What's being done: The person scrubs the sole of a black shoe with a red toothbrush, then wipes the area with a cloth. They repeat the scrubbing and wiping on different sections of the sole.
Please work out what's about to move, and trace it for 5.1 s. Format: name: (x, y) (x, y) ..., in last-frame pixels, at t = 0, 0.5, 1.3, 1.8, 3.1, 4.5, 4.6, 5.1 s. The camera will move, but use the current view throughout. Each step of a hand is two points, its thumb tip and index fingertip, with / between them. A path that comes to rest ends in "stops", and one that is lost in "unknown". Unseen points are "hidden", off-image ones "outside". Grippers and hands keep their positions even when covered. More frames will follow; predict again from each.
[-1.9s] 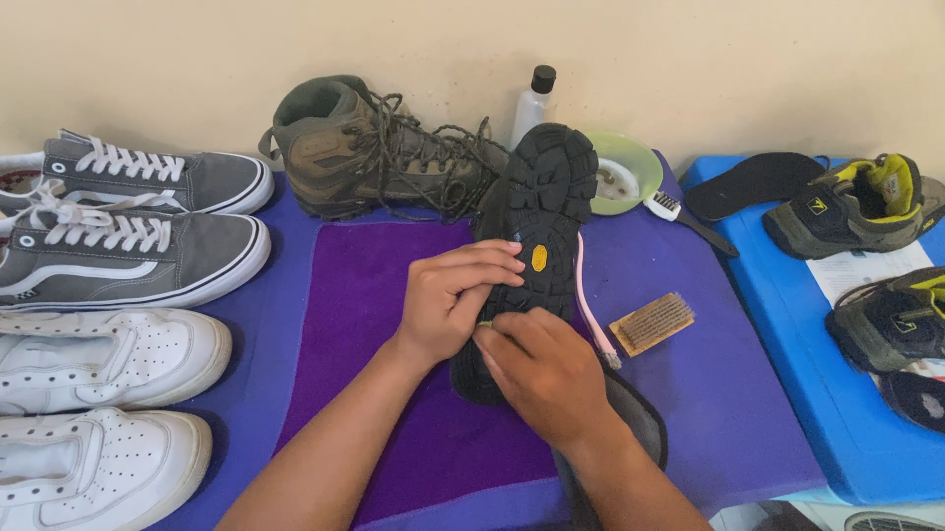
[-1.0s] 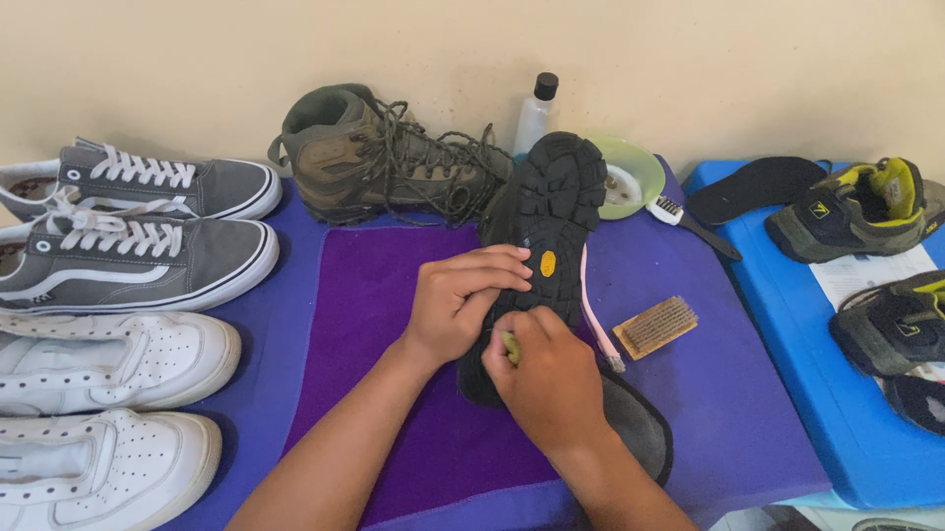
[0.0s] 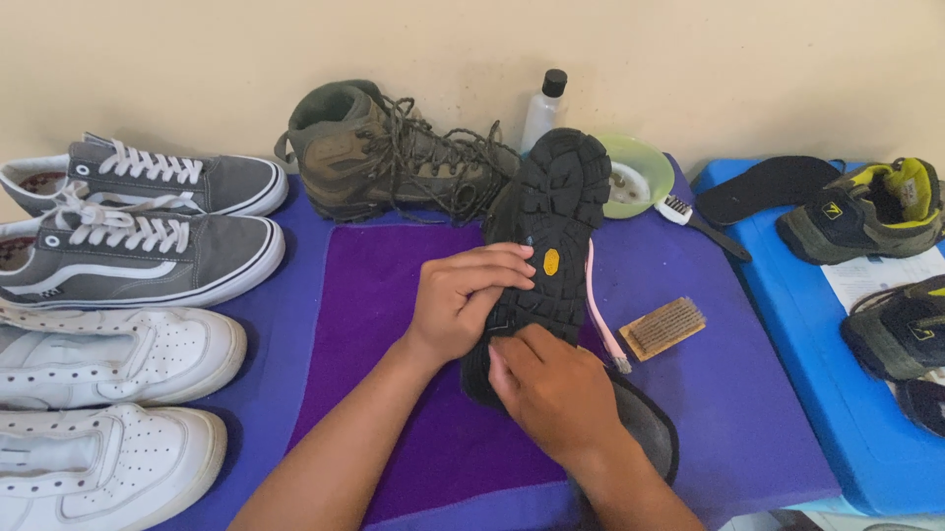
grey and yellow cloth: (639, 428) (639, 433) (597, 455) (606, 457) (635, 446) (642, 435) (635, 431) (648, 447)
right hand: (495, 347)/(506, 363) (504, 358)/(517, 369) (559, 362)/(557, 358) (540, 363)/(528, 343) (518, 349)/(517, 332) (516, 376)/(508, 355) (514, 379)/(510, 352) (543, 372)/(538, 360)

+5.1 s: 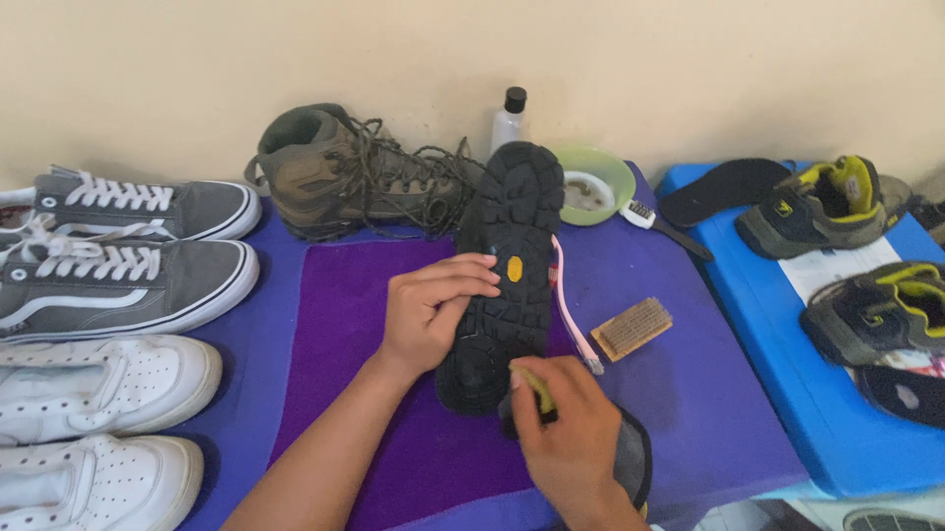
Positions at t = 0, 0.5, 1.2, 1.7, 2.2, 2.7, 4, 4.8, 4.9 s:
grey and yellow cloth: (620, 442) (613, 444) (613, 442) (614, 442) (614, 437) (614, 433) (574, 469) stops
right hand: (517, 376)/(513, 366) (496, 393)/(494, 372) (500, 388)/(494, 366) (509, 393)/(507, 381) (476, 359)/(468, 351) (475, 346)/(484, 351) (496, 346)/(490, 351) (491, 334)/(500, 340) (481, 342)/(489, 333)

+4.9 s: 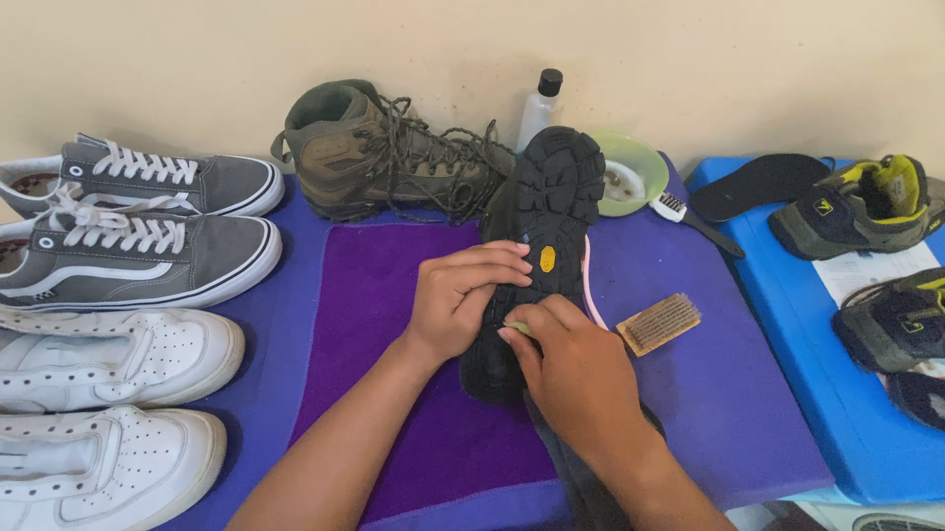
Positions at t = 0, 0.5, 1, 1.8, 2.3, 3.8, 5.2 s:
black-soled hiking shoe: (536, 261) (538, 260) (538, 261) (540, 262) (538, 263) (531, 262) (522, 236)
grey and yellow cloth: (588, 465) (591, 459) (590, 465) (587, 462) (581, 456) (667, 390) (667, 390)
left hand: (493, 274)/(527, 284) (496, 273)/(527, 285) (493, 275)/(529, 284) (504, 265)/(533, 283) (497, 261)/(532, 281) (473, 261)/(489, 201) (489, 260)/(459, 200)
right hand: (504, 333)/(513, 324) (520, 327)/(518, 329) (497, 341)/(505, 341) (518, 312)/(515, 298) (528, 331)/(520, 326) (611, 229)/(603, 241) (570, 235)/(552, 206)

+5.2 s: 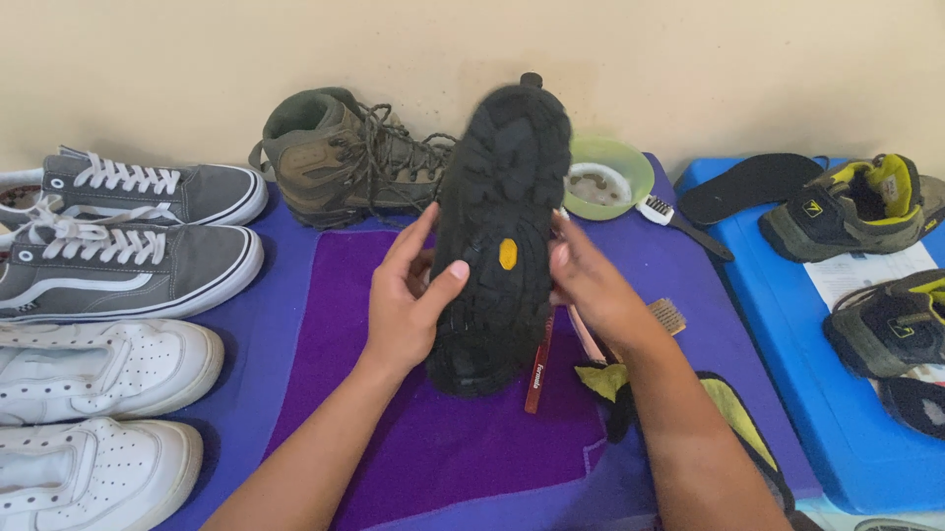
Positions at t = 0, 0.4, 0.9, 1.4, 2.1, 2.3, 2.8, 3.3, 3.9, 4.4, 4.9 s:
black-soled hiking shoe: (499, 243) (471, 222) (480, 224) stops
red toothbrush: (543, 351) (543, 351) (543, 351) (545, 338) (688, 195) (656, 193) (625, 202) (653, 178) (657, 190) (679, 185) (633, 234)
left hand: (464, 269)/(436, 209) (444, 246)/(436, 205) (474, 268)/(438, 202) (475, 265)/(437, 203) (479, 264)/(440, 201) (479, 265)/(440, 201) (479, 265)/(441, 200) (479, 263)/(440, 201) (479, 264)/(439, 199) (471, 266)/(450, 202) (479, 263)/(439, 198)
right hand: (545, 243)/(533, 212) (528, 259)/(517, 210) (569, 290)/(548, 282) (558, 353)/(539, 343) (706, 187)/(691, 185) (662, 193)/(657, 186) (622, 206)/(613, 194) (661, 183)/(650, 170) (670, 193)/(662, 183) (715, 194)/(698, 172) (637, 244)/(631, 228)

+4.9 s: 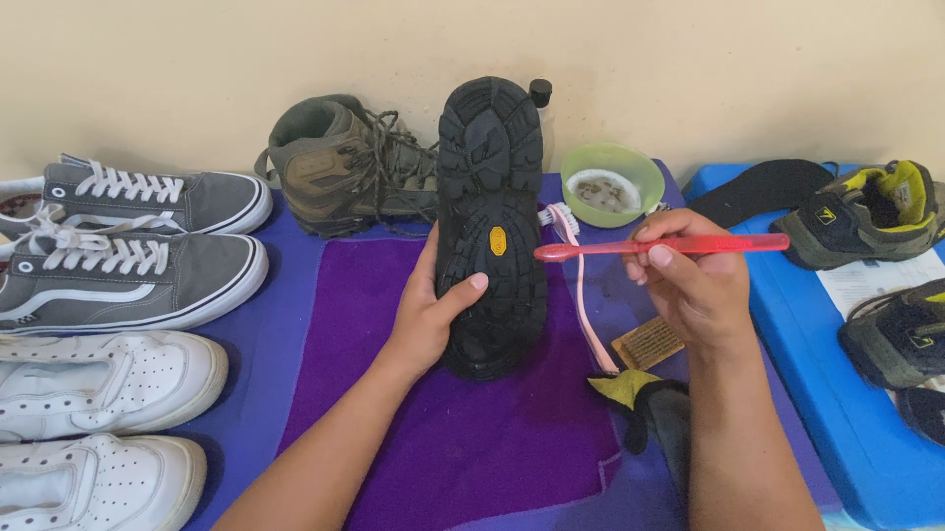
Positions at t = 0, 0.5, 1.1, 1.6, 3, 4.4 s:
red toothbrush: (661, 246) (664, 254) (659, 267) (660, 268) (657, 273) (656, 262)
left hand: (490, 272)/(447, 206) (491, 274)/(450, 205) (493, 276)/(450, 207) (491, 274)/(450, 207) (473, 278)/(515, 265) (480, 278)/(516, 266)
right hand: (652, 253)/(645, 237) (645, 262)/(642, 249) (626, 275)/(626, 269) (629, 279)/(625, 272) (605, 282)/(610, 276) (613, 261)/(609, 258)

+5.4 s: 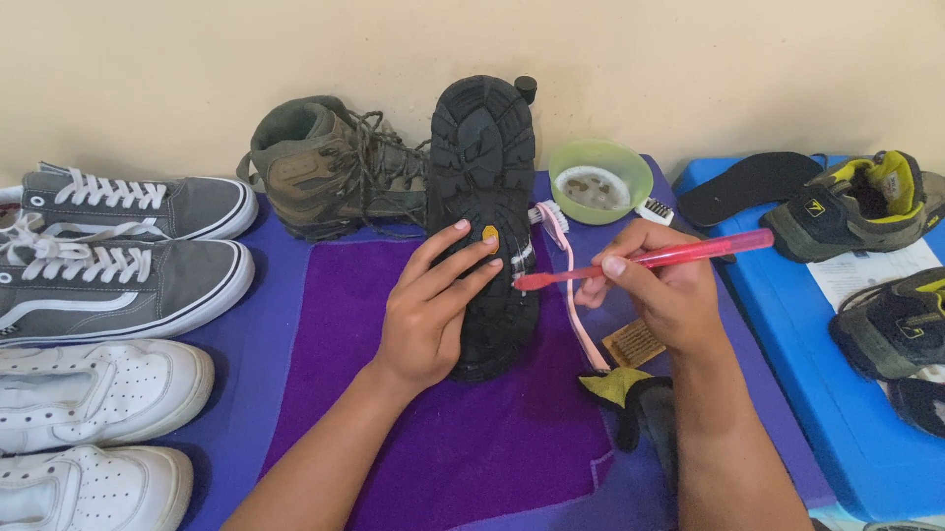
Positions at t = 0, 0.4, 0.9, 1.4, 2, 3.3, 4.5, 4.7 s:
right hand: (603, 264)/(597, 261) (601, 264)/(593, 261) (618, 245)/(608, 244) (616, 243)/(607, 241) (613, 246)/(602, 245) (615, 245)/(604, 243) (606, 258)/(602, 259) (602, 262)/(595, 261)

